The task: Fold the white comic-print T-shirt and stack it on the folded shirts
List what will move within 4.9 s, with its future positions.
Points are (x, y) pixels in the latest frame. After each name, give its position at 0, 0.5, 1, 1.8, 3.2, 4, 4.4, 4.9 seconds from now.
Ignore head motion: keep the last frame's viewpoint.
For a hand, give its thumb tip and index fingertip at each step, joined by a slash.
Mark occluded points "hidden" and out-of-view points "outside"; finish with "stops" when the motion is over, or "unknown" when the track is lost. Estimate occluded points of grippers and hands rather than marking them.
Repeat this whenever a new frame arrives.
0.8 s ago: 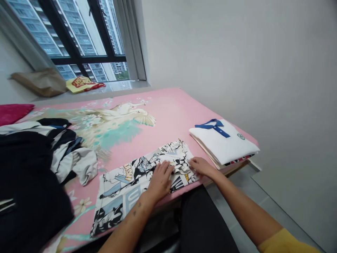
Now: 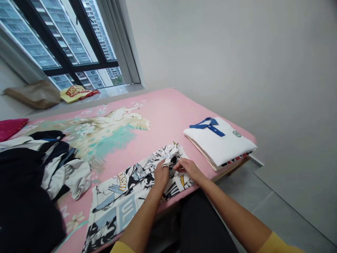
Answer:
white comic-print T-shirt: (140, 190) (141, 186) (143, 187) (149, 191) (174, 169) (173, 170) (167, 175) (171, 175)
left hand: (167, 162)/(169, 160) (163, 159)/(165, 160) (169, 169)/(171, 163) (92, 216)/(88, 229) (179, 154)/(174, 150) (168, 180)/(168, 169) (172, 186)/(169, 170) (153, 167)/(152, 160)
right hand: (178, 161)/(176, 168) (166, 157)/(164, 156) (180, 142)/(178, 139) (168, 165)/(168, 157) (188, 208)/(182, 211) (150, 173)/(145, 170) (166, 157)/(166, 149) (159, 176)/(158, 165)

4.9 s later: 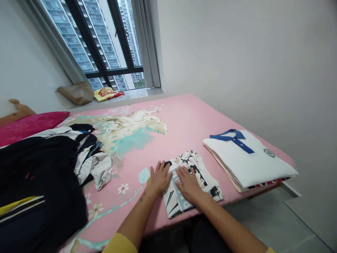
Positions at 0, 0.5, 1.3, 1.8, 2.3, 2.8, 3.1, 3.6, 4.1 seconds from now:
white comic-print T-shirt: (187, 183) (185, 183) (158, 167) (157, 184) (160, 191) (159, 190) (158, 192) (160, 194) (205, 177)
left hand: (170, 172)/(169, 163) (165, 197)/(162, 194) (135, 173)/(136, 170) (141, 212)/(147, 208) (136, 247)/(135, 229) (143, 221)/(140, 224) (146, 218)/(147, 210) (145, 208)/(149, 197) (194, 174)/(181, 153)
right hand: (176, 182)/(175, 170) (171, 168)/(166, 166) (164, 139)/(163, 137) (185, 183)/(181, 182) (198, 208)/(193, 196) (183, 195)/(188, 198) (181, 197)/(178, 193) (179, 189)/(172, 186) (253, 161)/(232, 153)

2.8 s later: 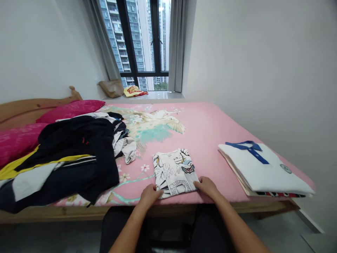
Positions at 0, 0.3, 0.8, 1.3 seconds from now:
white comic-print T-shirt: (175, 173) (175, 173) (178, 174) (221, 162)
left hand: (161, 191)/(159, 192) (165, 188)/(165, 185) (167, 179)/(168, 175) (214, 156)/(202, 144)
right hand: (195, 182)/(199, 185) (194, 181)/(191, 180) (193, 174)/(187, 171) (262, 154)/(246, 147)

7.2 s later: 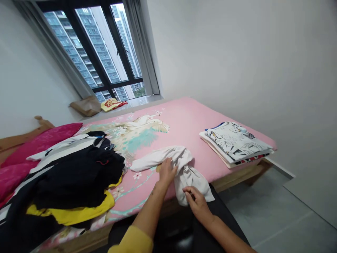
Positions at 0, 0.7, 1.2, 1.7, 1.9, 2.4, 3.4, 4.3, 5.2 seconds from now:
plain white long-sleeve shirt: (179, 169) (178, 184) (184, 198) (202, 210) (196, 207) (185, 211) (162, 239) (201, 247) outside
left hand: (176, 166)/(173, 161) (172, 216)/(175, 221) (173, 199)/(172, 182) (200, 245)/(195, 222) (203, 238)/(198, 219) (179, 220)/(177, 202) (114, 214)/(124, 196) outside outside
right hand: (186, 193)/(182, 192) (197, 185)/(195, 176) (195, 205)/(190, 197) (215, 188)/(208, 187) (207, 185)/(204, 185) (198, 183)/(197, 170) (205, 187)/(205, 192) (249, 211)/(247, 215) (229, 251)/(226, 249)

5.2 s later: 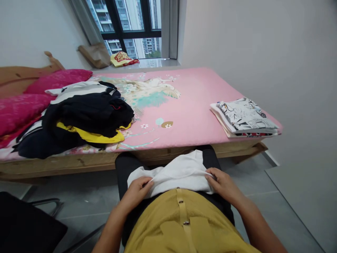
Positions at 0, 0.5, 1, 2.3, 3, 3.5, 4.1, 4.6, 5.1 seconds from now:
plain white long-sleeve shirt: (179, 176) (180, 173) (182, 176) (179, 171) (183, 179) (182, 183) (184, 161) (186, 144) (167, 128)
left hand: (154, 181)/(155, 186) (156, 185)/(157, 190) (169, 174)/(157, 189) (170, 159)/(175, 161) (174, 175)/(178, 177) (157, 207)/(168, 181) (139, 152)/(140, 155) unknown
right hand: (207, 175)/(205, 176) (216, 176)/(211, 174) (214, 188)/(209, 184) (201, 180)/(197, 170) (199, 160)/(197, 167) (211, 195)/(204, 193) (236, 148)/(228, 144) outside/(313, 82) (201, 101)/(199, 104)

